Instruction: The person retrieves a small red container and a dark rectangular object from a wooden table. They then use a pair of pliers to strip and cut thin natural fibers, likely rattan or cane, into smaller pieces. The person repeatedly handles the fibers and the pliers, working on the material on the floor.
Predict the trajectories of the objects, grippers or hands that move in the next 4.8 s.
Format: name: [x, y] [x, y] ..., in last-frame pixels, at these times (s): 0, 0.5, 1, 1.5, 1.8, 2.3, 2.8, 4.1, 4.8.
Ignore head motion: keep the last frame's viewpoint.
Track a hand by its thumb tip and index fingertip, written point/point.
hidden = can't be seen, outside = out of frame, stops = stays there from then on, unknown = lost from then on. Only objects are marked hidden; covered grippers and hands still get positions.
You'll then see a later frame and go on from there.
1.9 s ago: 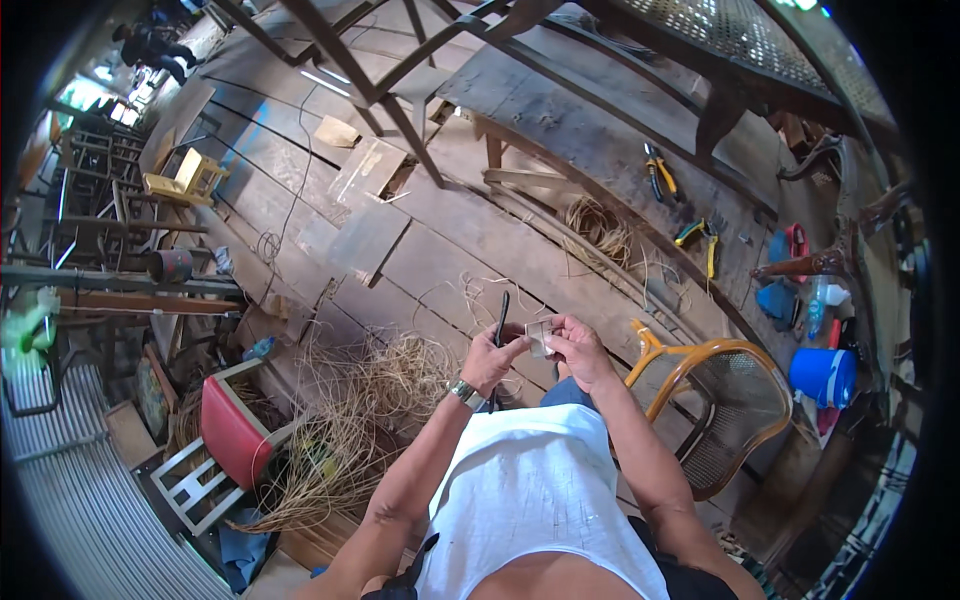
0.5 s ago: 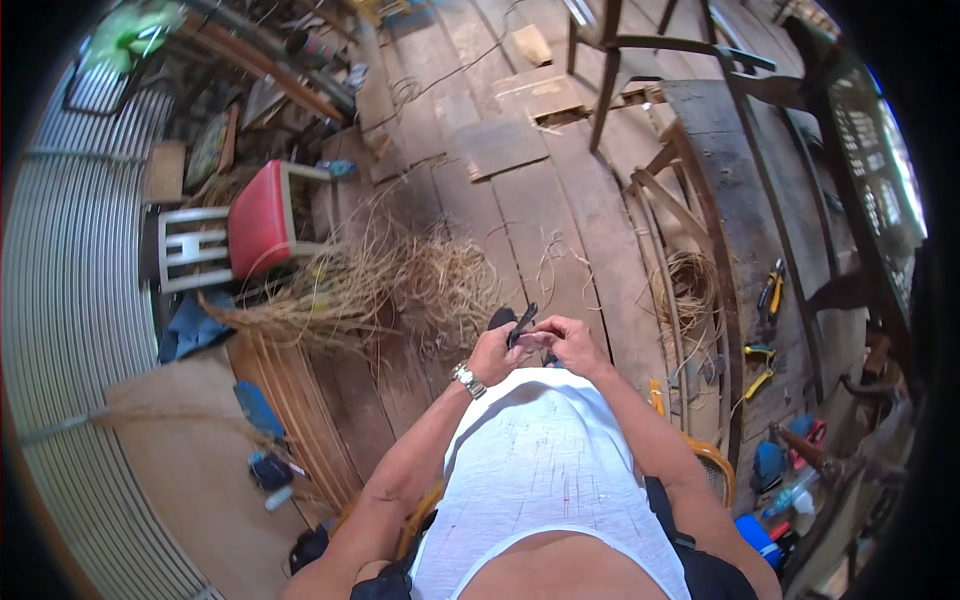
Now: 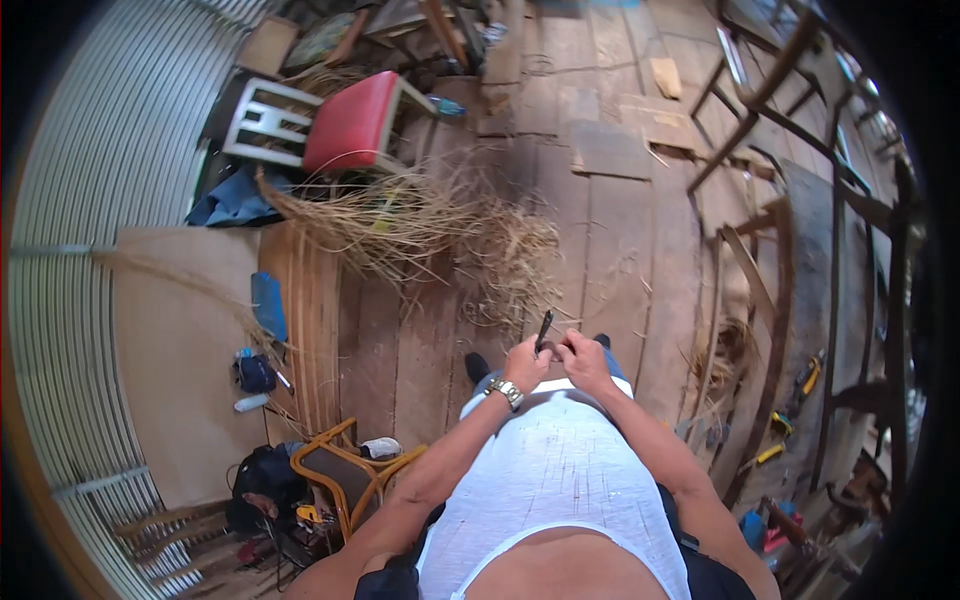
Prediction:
black two-handled spokeshave tool: [542, 339] [412, 361] [356, 347] [320, 296] [341, 287] [332, 310] [358, 343] [495, 357] [553, 373]
long thin rattan strand: hidden hidden hidden hidden hidden hidden hidden [366, 306] [318, 292]
left hand: [548, 348]/[545, 349] [420, 370]/[420, 369] [362, 333]/[370, 338] [319, 287]/[326, 290] [338, 278]/[346, 285] [330, 308]/[346, 309] [377, 260]/[370, 239] [350, 301]/[352, 299] [237, 270]/[231, 273]
right hand: [561, 345]/[565, 347] [432, 368]/[426, 363] [370, 331]/[374, 335] [323, 286]/[327, 289] [343, 288]/[346, 301] [332, 313]/[329, 316] [356, 347]/[353, 355] [492, 370]/[500, 378] [556, 379]/[553, 388]

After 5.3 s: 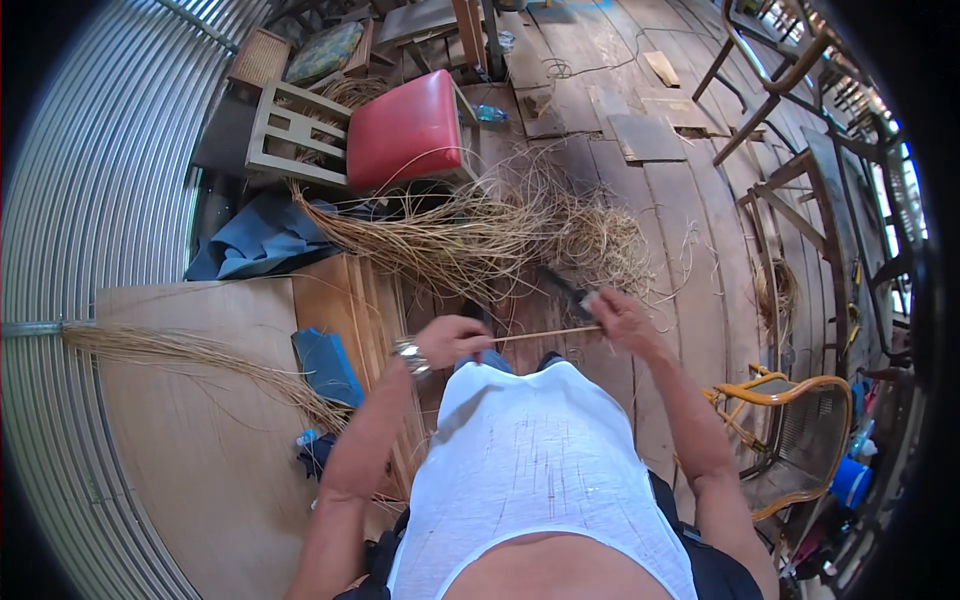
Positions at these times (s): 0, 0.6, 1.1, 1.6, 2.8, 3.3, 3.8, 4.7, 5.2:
black two-handled spokeshave tool: [581, 300] [643, 325] [605, 335] [578, 334] [576, 306] [556, 314] [542, 320] stops
long thin rattan strand: [540, 334] [524, 334] [611, 339] [608, 335] [598, 302] [582, 305] [575, 305] [533, 286] [527, 289]
left hand: [490, 343]/[487, 348] [421, 356]/[416, 369] [601, 335]/[593, 341] [582, 350]/[571, 356] [575, 320]/[567, 323] [562, 332]/[557, 346] [554, 331]/[545, 342] [540, 339]/[536, 313] [537, 328]/[529, 323]
right hand: [591, 303]/[593, 311] [653, 328]/[657, 333] [623, 341]/[617, 348] [589, 338]/[588, 354] [586, 311]/[585, 324] [569, 320]/[567, 334] [554, 320]/[557, 335] [552, 317]/[555, 322] [549, 318]/[549, 324]

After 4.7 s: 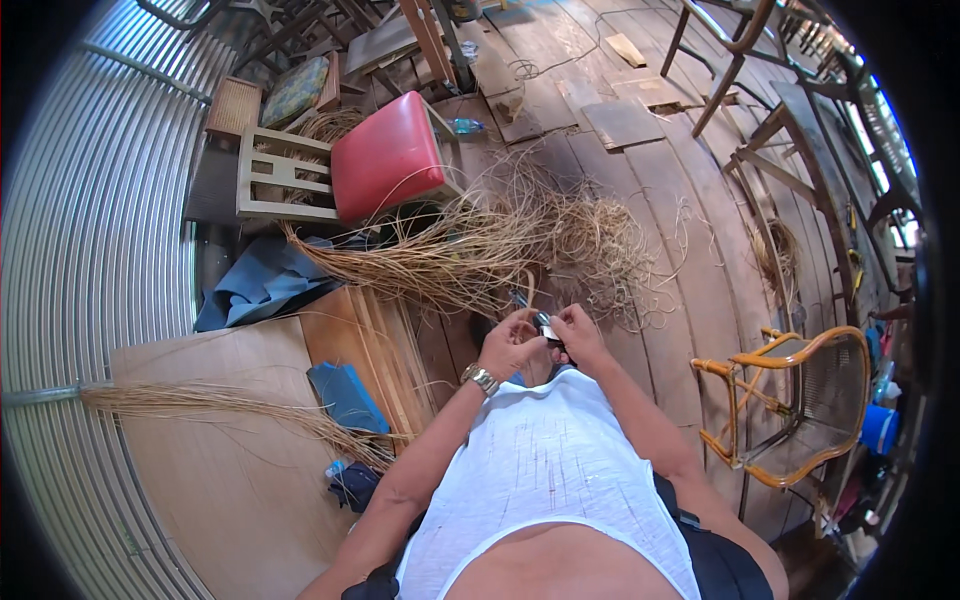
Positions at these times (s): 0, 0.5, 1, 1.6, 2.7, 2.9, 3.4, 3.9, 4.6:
black two-handled spokeshave tool: [543, 324] [541, 320] [543, 331] [537, 324] [539, 326] [557, 320] [541, 313] [537, 325] [668, 271]
long thin rattan strand: [530, 289] [525, 294] [545, 304] [541, 303] [521, 297] [529, 304] [564, 305] [563, 307] [487, 293]
left hand: [544, 341]/[536, 315] [539, 331]/[532, 327] [544, 352]/[542, 331] [535, 351]/[532, 341] [519, 324]/[518, 320] [520, 330]/[524, 329] [543, 333]/[545, 337] [544, 336]/[539, 347] [394, 405]/[399, 417]
right hand: [553, 317]/[557, 322] [550, 318]/[551, 325] [547, 324]/[548, 334] [543, 334]/[546, 346] [552, 329]/[552, 331] [569, 319]/[569, 321] [551, 323]/[559, 324] [548, 325]/[556, 339] [671, 261]/[676, 269]

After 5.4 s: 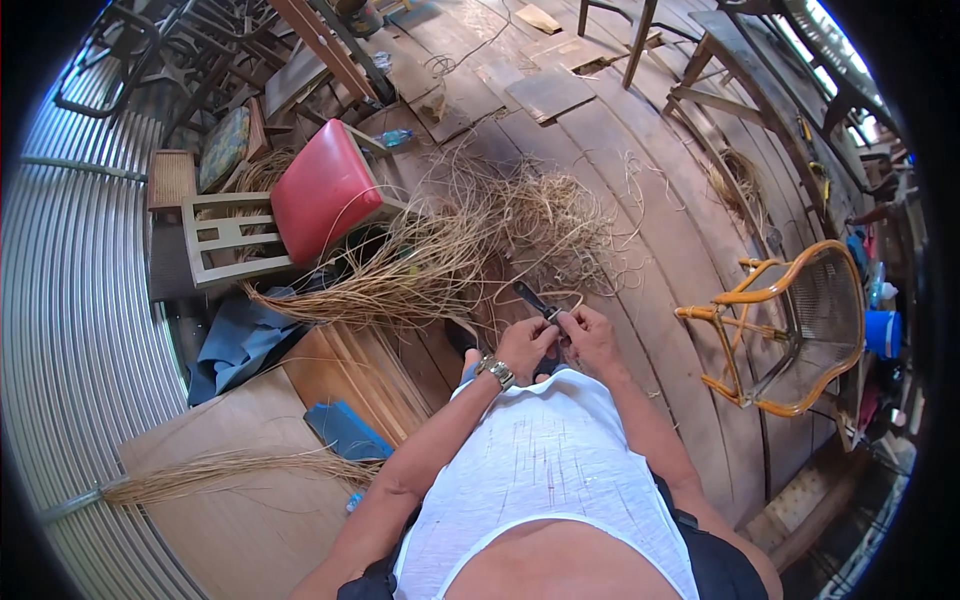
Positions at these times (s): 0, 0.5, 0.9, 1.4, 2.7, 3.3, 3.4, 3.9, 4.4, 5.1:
black two-handled spokeshave tool: [549, 312] [530, 317] [523, 317] [585, 277] [524, 300] [603, 236] [620, 229] [553, 278] [605, 256] [679, 207]
long thin rattan strand: [570, 300] [557, 301] [526, 327] [520, 349] [519, 315] [501, 347] [502, 354] [545, 298] [546, 319] [399, 399]
left hand: [553, 331]/[551, 339] [534, 330]/[529, 340] [517, 342]/[515, 349] [453, 409]/[450, 413] [511, 334]/[507, 339] [376, 468]/[378, 474] [368, 480]/[370, 486] [538, 302]/[539, 309] [484, 369]/[482, 378] [339, 467]/[338, 468]
right hand: [561, 315]/[567, 330] [538, 316]/[549, 329] [530, 310]/[538, 325] [594, 268]/[597, 286] [529, 288]/[539, 300] [609, 224]/[614, 241] [627, 215]/[629, 233] [559, 267]/[568, 281] [612, 244]/[617, 261] [685, 200]/[683, 213]

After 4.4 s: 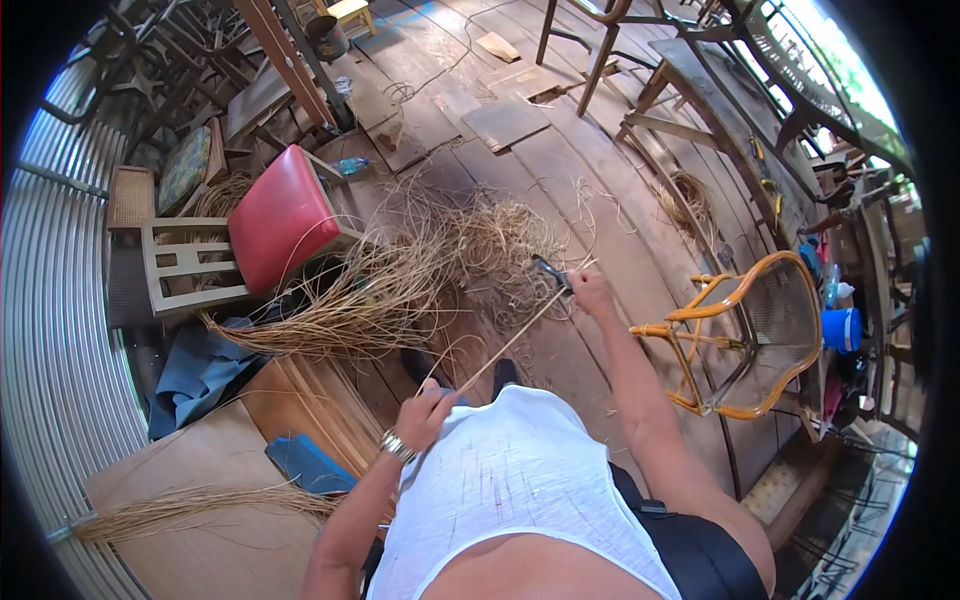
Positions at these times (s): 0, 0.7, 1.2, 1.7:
black two-handled spokeshave tool: [562, 282] [634, 232] [586, 289] [533, 297]
long thin rattan strand: [507, 346] [362, 430] [444, 377] [461, 349]
left hand: [450, 398]/[448, 407] [307, 500]/[306, 501] [394, 398]/[395, 404] [426, 374]/[424, 377]
right hand: [569, 271]/[574, 287] [640, 225]/[639, 238] [599, 286]/[601, 288] [552, 302]/[550, 299]

